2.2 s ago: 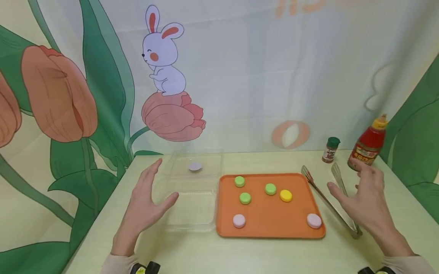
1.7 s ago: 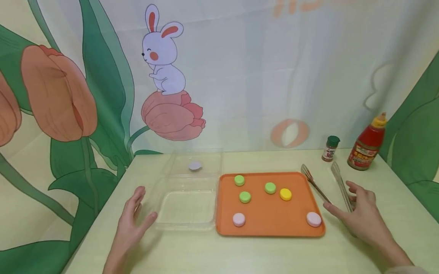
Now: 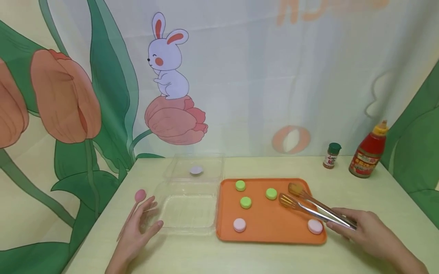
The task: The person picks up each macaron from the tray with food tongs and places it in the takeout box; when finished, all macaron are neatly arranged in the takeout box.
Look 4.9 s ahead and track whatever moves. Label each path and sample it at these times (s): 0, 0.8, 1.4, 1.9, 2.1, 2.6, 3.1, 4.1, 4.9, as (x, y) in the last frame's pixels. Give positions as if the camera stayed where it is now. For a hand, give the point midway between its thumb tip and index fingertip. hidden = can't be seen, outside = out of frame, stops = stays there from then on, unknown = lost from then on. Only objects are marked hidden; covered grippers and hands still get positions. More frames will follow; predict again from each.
metal food tongs: (318, 208) (318, 209) (313, 196) (277, 179) (258, 174) (215, 172) (195, 184) (187, 196) (188, 196)
yellow macaron: (287, 200) (291, 195) (286, 179) (252, 166) (234, 162) (195, 164) (175, 180) (173, 196) (174, 202)
right hand: (319, 210) (317, 216) (313, 203) (283, 187) (268, 184) (231, 182) (212, 189) (204, 197) (204, 198)

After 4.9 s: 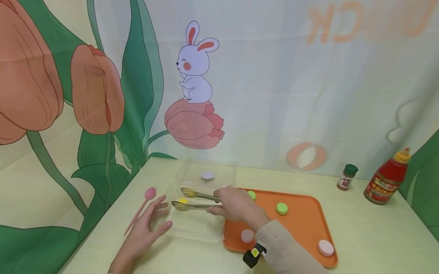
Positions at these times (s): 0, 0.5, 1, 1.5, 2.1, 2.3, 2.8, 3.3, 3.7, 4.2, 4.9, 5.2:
metal food tongs: (200, 200) (210, 181) (254, 165) (299, 171) (311, 200) (310, 209) (308, 216) (308, 217) (307, 214) (289, 195) (242, 190) (228, 195)
green macaron: (281, 209) (281, 209) (281, 209) (281, 209) (281, 209) (281, 209) (281, 209) (284, 206) (283, 201) (265, 182) (218, 182) (207, 190)
right hand: (214, 204) (223, 190) (262, 179) (304, 184) (314, 208) (313, 216) (311, 222) (310, 224) (311, 222) (295, 207) (255, 201) (242, 202)

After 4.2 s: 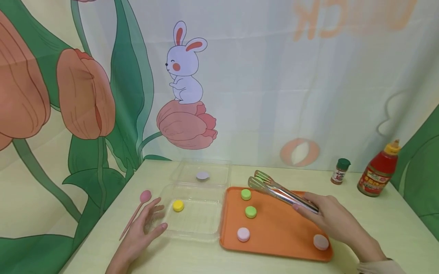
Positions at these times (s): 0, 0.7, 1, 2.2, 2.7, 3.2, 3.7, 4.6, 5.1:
metal food tongs: (283, 192) (236, 189) (223, 195) (212, 205) (212, 201) (234, 173) (272, 172) (271, 199) (267, 201)
green macaron: (258, 180) (212, 182) (201, 190) (195, 204) (196, 208) stops
right hand: (289, 203) (249, 199) (236, 201) (225, 206) (224, 202) (249, 188) (280, 190) (276, 207) (274, 209)

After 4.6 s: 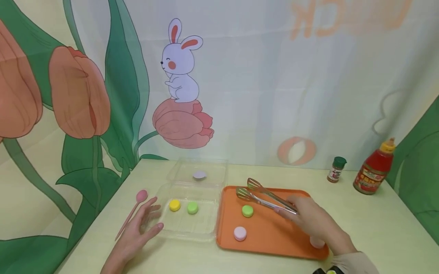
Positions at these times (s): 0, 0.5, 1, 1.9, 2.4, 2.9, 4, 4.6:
metal food tongs: (268, 198) (263, 200) (262, 200) (263, 191) (249, 186) (230, 197) (222, 203) (219, 202)
green macaron: (243, 193) (243, 193) (243, 193) (242, 181) (226, 177) (208, 191) (205, 203) (203, 204)
right hand: (273, 205) (270, 207) (267, 207) (270, 201) (258, 196) (243, 203) (234, 206) (229, 205)

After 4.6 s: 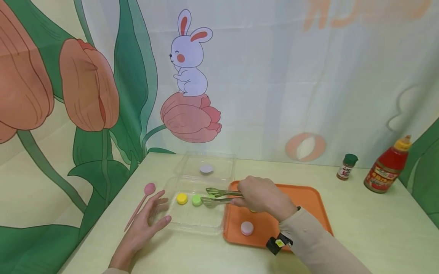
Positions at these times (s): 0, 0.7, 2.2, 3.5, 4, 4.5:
metal food tongs: (227, 197) (230, 190) (324, 188) hidden hidden (339, 236)
pink macaron: (325, 238) (325, 238) (325, 238) (325, 238) (317, 224) (311, 214)
right hand: (237, 200) (242, 193) (327, 203) unknown

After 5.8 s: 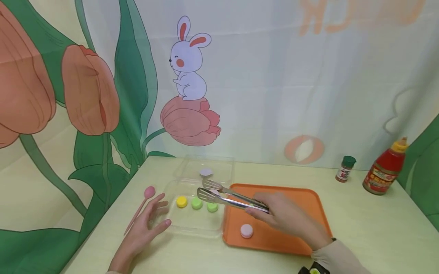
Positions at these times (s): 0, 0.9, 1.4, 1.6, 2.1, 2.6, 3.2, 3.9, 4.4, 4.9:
metal food tongs: (233, 198) (198, 213) (193, 217) (193, 217) (195, 208) (219, 176) (264, 178) (276, 212) (272, 236) (274, 238)
pink macaron: (211, 191) (182, 213) (181, 218) (181, 218) (181, 222) stops
right hand: (249, 206) (215, 213) (209, 217) (207, 217) (212, 210) (237, 192) (275, 194) (285, 224) (281, 241) (282, 243)

